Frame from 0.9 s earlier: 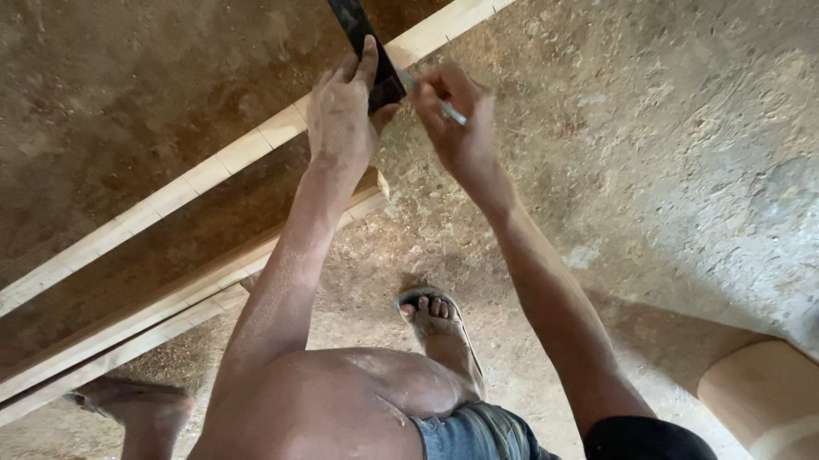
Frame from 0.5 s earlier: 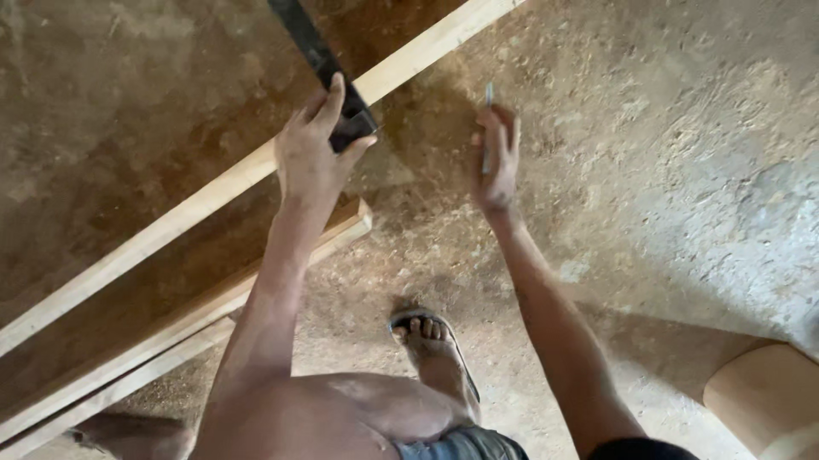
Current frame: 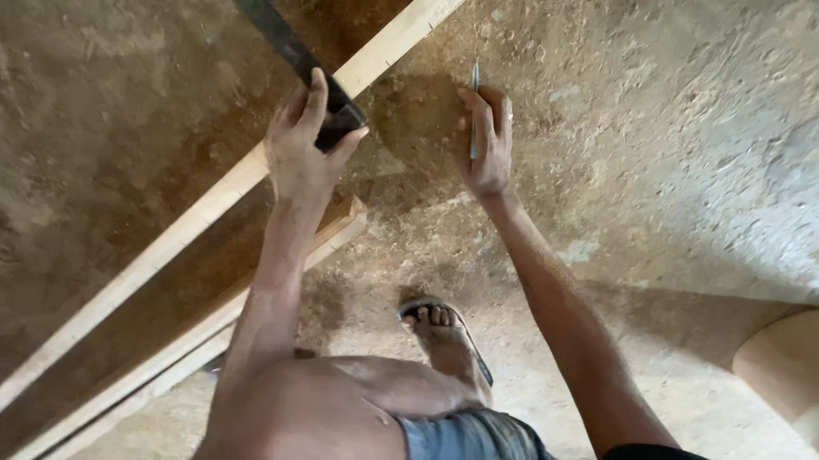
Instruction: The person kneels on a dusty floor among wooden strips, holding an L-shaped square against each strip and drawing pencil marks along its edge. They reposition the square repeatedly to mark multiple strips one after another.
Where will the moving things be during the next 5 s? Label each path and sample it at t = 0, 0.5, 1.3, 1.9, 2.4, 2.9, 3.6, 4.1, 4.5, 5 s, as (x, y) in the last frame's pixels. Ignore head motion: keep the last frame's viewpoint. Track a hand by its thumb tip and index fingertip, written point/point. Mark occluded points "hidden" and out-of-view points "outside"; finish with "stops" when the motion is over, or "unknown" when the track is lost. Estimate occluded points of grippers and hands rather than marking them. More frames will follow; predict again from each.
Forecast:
black L-shaped try square: (305, 66) (358, 48) (348, 36) (344, 27) (353, 34) (346, 23) outside outside (333, 2) (338, 4)
light blue pencil: (475, 111) (474, 112) (476, 112) (479, 115) (427, 73) (465, 112) (518, 69) (519, 57) (524, 72) (536, 79)
left hand: (368, 132)/(326, 62) (405, 100)/(355, 20) (400, 95)/(357, 23) (403, 87)/(357, 10) (395, 89)/(356, 3) (407, 86)/(358, 1) (404, 73)/outside (404, 66)/outside (404, 75)/(360, 6) (425, 71)/outside
right hand: (461, 107)/(461, 77) (464, 107)/(462, 76) (464, 107)/(464, 75) (467, 97)/(463, 66) (412, 54)/(400, 35) (443, 79)/(438, 79) (484, 86)/(495, 43) (491, 78)/(499, 44) (489, 98)/(505, 53) (496, 84)/(515, 28)

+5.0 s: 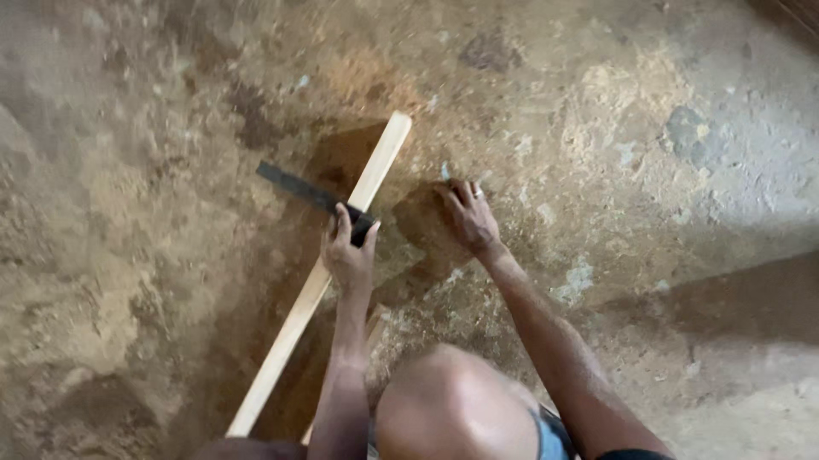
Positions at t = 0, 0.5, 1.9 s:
black L-shaped try square: (320, 199) (322, 182) (333, 173)
left hand: (382, 210)/(336, 182) (387, 193)/(336, 162) (395, 199)/(356, 160)

